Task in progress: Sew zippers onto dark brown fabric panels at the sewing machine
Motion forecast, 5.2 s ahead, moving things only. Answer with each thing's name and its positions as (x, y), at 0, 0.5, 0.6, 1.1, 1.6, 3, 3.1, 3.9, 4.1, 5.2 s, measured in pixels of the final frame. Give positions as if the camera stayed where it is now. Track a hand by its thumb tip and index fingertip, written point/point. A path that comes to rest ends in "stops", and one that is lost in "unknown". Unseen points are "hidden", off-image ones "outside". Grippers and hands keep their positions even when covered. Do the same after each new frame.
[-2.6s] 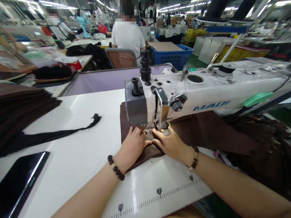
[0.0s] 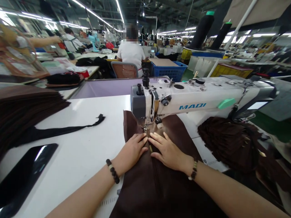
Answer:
dark brown fabric panel with zipper: (155, 167) (154, 164) (154, 164) (152, 161) (157, 165) (170, 152) (170, 151) (157, 172) (157, 173) (154, 164)
left hand: (146, 147)/(149, 139) (146, 149)/(148, 139) (147, 150)/(148, 139) (147, 147)/(148, 136) (143, 185)/(148, 177) (159, 190)/(160, 189) (161, 189)/(159, 196) (119, 165)/(117, 170) (142, 178)/(144, 162) (150, 181)/(149, 145)

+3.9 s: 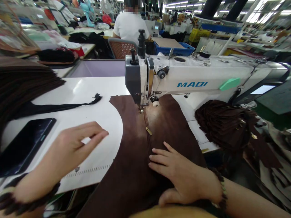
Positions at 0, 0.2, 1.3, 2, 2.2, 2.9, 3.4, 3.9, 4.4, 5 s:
dark brown fabric panel with zipper: (150, 145) (149, 146) (148, 140) (148, 139) (148, 138) (146, 133) (148, 132) (149, 131) (150, 128) (148, 127)
left hand: (112, 135)/(111, 140) (135, 150)/(138, 137) (143, 154)/(145, 124) (142, 146)/(145, 127) (142, 144)/(145, 125) (142, 130)/(144, 116) (142, 129)/(142, 121) (142, 141)/(145, 130) (142, 134)/(145, 125) (143, 133)/(145, 126)
right hand: (159, 207)/(148, 165) (154, 165)/(146, 147) (151, 141)/(146, 129) (151, 136)/(145, 124) (150, 134)/(145, 122) (145, 122)/(144, 113) (149, 119)/(145, 110) (149, 122)/(145, 114) (147, 117)/(144, 111) (147, 119)/(145, 111)

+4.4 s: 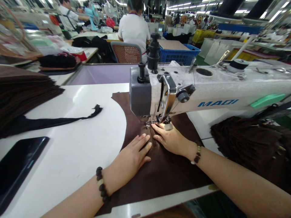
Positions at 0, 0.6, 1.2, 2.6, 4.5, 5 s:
dark brown fabric panel with zipper: (158, 150) (157, 149) (157, 146) (157, 141) (157, 135) (175, 145)
left hand: (149, 157)/(152, 145) (152, 159)/(152, 148) (150, 154)/(152, 145) (148, 146)/(153, 139) (143, 136)/(149, 133) (147, 140)/(147, 134)
right hand: (155, 135)/(151, 126) (154, 138)/(151, 127) (155, 137)/(152, 129) (153, 129)/(156, 130) (158, 122)/(161, 126) (156, 165)/(153, 154)

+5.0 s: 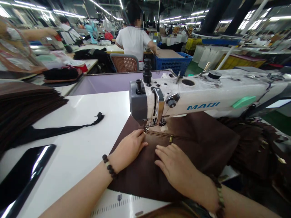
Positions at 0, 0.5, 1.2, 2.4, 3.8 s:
dark brown fabric panel with zipper: (172, 145) (174, 152) (172, 155) stops
left hand: (147, 143)/(147, 137) (153, 143)/(147, 135) (151, 146)/(148, 133) (151, 145)/(150, 133) (150, 141)/(148, 131)
right hand: (155, 164)/(153, 155) (162, 134)/(157, 129) (155, 139)/(150, 131) (155, 140)/(150, 134) (153, 136)/(150, 133)

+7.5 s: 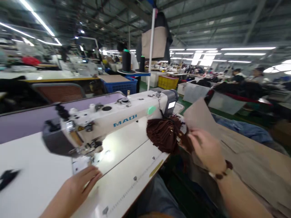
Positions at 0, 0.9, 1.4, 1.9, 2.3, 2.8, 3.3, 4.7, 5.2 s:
beige fabric piece: (202, 130) (122, 161) (122, 163) (131, 179) (130, 182) (120, 176) (118, 177) hidden hidden
left hand: (102, 176)/(104, 175) (96, 196)/(98, 201) (93, 197)/(90, 207) (90, 188)/(100, 176) (89, 186)/(98, 172) (83, 181)/(95, 172) outside unknown
right hand: (189, 136)/(187, 136) (129, 175)/(134, 178) (128, 174)/(136, 177) (116, 194)/(102, 180) (107, 197)/(97, 176) (99, 180)/(92, 166) (99, 184)/(89, 175) (179, 121)/(176, 121) (165, 124)/(162, 124)

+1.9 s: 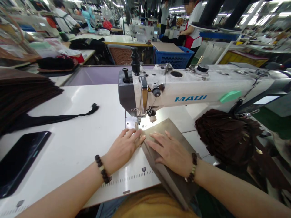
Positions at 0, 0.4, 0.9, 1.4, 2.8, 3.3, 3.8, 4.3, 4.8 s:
beige fabric piece: (172, 159) (170, 161) (163, 149) (161, 150) hidden hidden (161, 147) (159, 141) (159, 142)
dark brown zipper strip: hidden hidden hidden hidden hidden (242, 122) (204, 113) (144, 153) (151, 152)
left hand: (138, 142)/(145, 138) (136, 140)/(144, 133) (134, 135)/(142, 132) (145, 192)/(155, 185) unknown
right hand: (155, 161)/(147, 143) (148, 158)/(143, 136) (143, 140)/(140, 125) (144, 143)/(137, 132) (278, 132)/(269, 128) (244, 124)/(237, 121) (207, 131)/(195, 134) (150, 153)/(145, 159) (147, 157)/(150, 162)

